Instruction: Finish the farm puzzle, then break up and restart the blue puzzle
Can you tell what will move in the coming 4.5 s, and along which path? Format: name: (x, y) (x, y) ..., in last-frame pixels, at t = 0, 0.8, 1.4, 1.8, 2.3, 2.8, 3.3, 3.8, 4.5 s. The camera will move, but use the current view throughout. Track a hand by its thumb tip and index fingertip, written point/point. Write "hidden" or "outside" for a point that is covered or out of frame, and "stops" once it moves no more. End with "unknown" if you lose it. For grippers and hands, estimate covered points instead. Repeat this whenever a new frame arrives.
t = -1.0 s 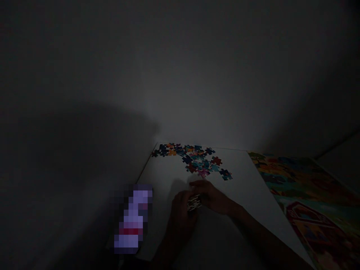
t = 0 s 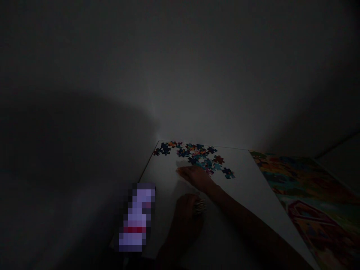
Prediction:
stack of puzzle pieces: (199, 208) (199, 206) (202, 217) (202, 214) (197, 204) (198, 206) (199, 210) (197, 208) (197, 203)
dark teal puzzle piece: (165, 151) (165, 151) (168, 155) (181, 168) hidden hidden hidden hidden hidden
dark blue puzzle piece: (164, 146) (164, 146) (164, 146) (164, 146) (164, 146) (164, 146) (165, 146) (192, 180) hidden
left hand: (195, 218)/(201, 202) (198, 213)/(201, 201) (199, 226)/(203, 210) (198, 224)/(204, 208) (195, 214)/(196, 196) (197, 213)/(200, 200) (196, 218)/(200, 204) (195, 214)/(198, 197) (196, 211)/(196, 194)
right hand: (181, 174)/(180, 171) (200, 156)/(198, 156) (167, 161)/(169, 154) (182, 170)/(182, 168) (207, 202)/(205, 200) (180, 158)/(176, 156) (165, 150)/(166, 144) (192, 178)/(193, 174) (193, 157)/(190, 158)

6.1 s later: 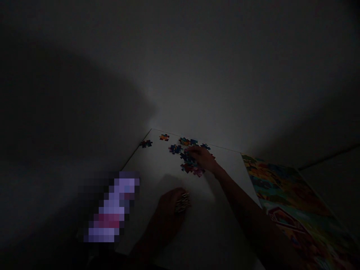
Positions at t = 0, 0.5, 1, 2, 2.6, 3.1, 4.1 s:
right hand: (188, 155)/(185, 154) (186, 142)/(190, 140) (196, 181)/(193, 176) (194, 143)/(192, 143) (195, 147)/(197, 142) (208, 161)/(211, 158) (173, 154)/(175, 147)

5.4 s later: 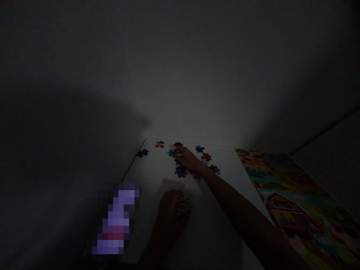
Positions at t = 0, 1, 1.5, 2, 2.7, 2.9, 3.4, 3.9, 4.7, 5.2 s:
stack of puzzle pieces: (182, 205) (184, 207) (184, 208) (185, 208) (183, 207) (185, 209) (192, 216) stops
blue and teal puzzle piece: (215, 170) (215, 170) (218, 163) (223, 164) stops
turquoise puzzle piece: hidden hidden hidden hidden hidden hidden (179, 175) (172, 179) (165, 167) (165, 167)
left hand: (182, 210)/(183, 193) (187, 208)/(179, 188) (187, 212)/(183, 195) (187, 213)/(185, 197) (185, 211)/(183, 193) (187, 213)/(185, 195) (193, 223)/(194, 203) (192, 224)/(194, 204) (191, 219)/(191, 200) (190, 223)/(192, 203)
right hand: (177, 158)/(175, 154) (191, 195)/(191, 196) (220, 167)/(219, 162) (183, 192)/(182, 176) (208, 178)/(210, 170) (202, 180)/(201, 172) (189, 176)/(192, 165) (184, 183)/(176, 175) (194, 178)/(190, 171) (181, 167)/(183, 160)

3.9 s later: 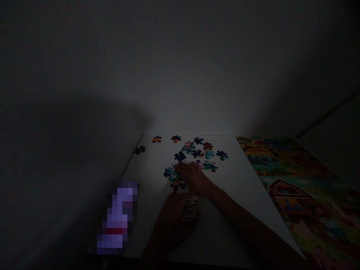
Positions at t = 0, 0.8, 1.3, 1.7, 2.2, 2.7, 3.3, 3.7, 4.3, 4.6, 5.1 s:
stack of puzzle pieces: (191, 209) (189, 205) (190, 207) (191, 208) (195, 221) (195, 215) (192, 213) (194, 213) (194, 214) (194, 210) (189, 184)
dark red puzzle piece: hidden hidden (191, 169) (191, 169) (191, 169) (191, 169) (191, 169) (191, 169) (193, 169) (170, 155) (166, 154)
navy and orange puzzle piece: (178, 184) (178, 184) (178, 184) (178, 184) (178, 184) (178, 184) (178, 184) (178, 184) (178, 184) (178, 184) (174, 172)
turquoise puzzle piece: (170, 173) (162, 162) stops
navy edge puzzle piece: (180, 157) (180, 157) (180, 158) (191, 196) hidden hidden hidden hidden hidden hidden hidden
left hand: (192, 217)/(193, 198) (191, 212)/(190, 193) (190, 215)/(191, 196) (193, 219)/(187, 190) (199, 229)/(198, 208) (195, 228)/(197, 203) (191, 218)/(193, 199) (193, 219)/(196, 200) (200, 224)/(196, 204) (197, 224)/(194, 200) (195, 190)/(188, 176)
right hand: (182, 177)/(174, 170) (193, 171)/(189, 164) (179, 161)/(181, 153) (195, 193)/(197, 193) (188, 187)/(183, 187) (188, 181)/(183, 170) (218, 161)/(225, 152) (198, 146)/(204, 140) (192, 173)/(201, 157) (165, 155)/(177, 142) (193, 160)/(193, 151)

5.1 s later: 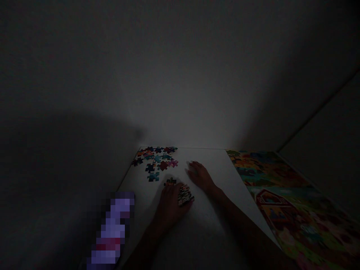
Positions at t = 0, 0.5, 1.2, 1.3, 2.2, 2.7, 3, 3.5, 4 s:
stack of puzzle pieces: (184, 195) (167, 172) (198, 171) (202, 166) hidden hidden hidden hidden hidden
left hand: (189, 201)/(183, 187) (172, 175)/(165, 167) (195, 166)/(196, 164) (194, 171)/(194, 166) (202, 191)/(196, 176) (218, 172)/(218, 169) (196, 171)/(197, 162) (212, 206)/(213, 191) (218, 168)/(221, 164)
right hand: (188, 171)/(189, 164) (169, 154)/(167, 149) (194, 181)/(198, 164) (197, 172)/(201, 160) (199, 164)/(200, 159) (216, 160)/(213, 158) (204, 183)/(209, 166) (202, 157)/(205, 153) (209, 185)/(220, 171)

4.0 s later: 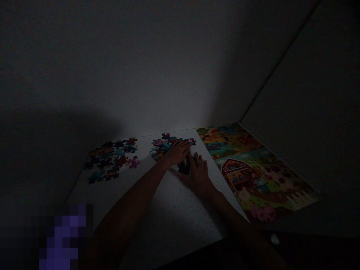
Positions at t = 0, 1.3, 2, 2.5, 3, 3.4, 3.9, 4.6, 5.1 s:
left hand: (187, 150)/(191, 145) (178, 147)/(182, 141) (180, 175)/(180, 163) (180, 153)/(183, 146) (165, 178)/(166, 165) (176, 174)/(178, 162) (163, 156)/(160, 148) (156, 162)/(152, 154) (158, 164)/(160, 157)
right hand: (178, 170)/(189, 153) (179, 164)/(185, 151) (181, 156)/(184, 148) (184, 167)/(189, 153) (171, 157)/(175, 146) (180, 169)/(182, 154) (169, 160)/(171, 149) (184, 152)/(183, 145) (176, 165)/(173, 157)

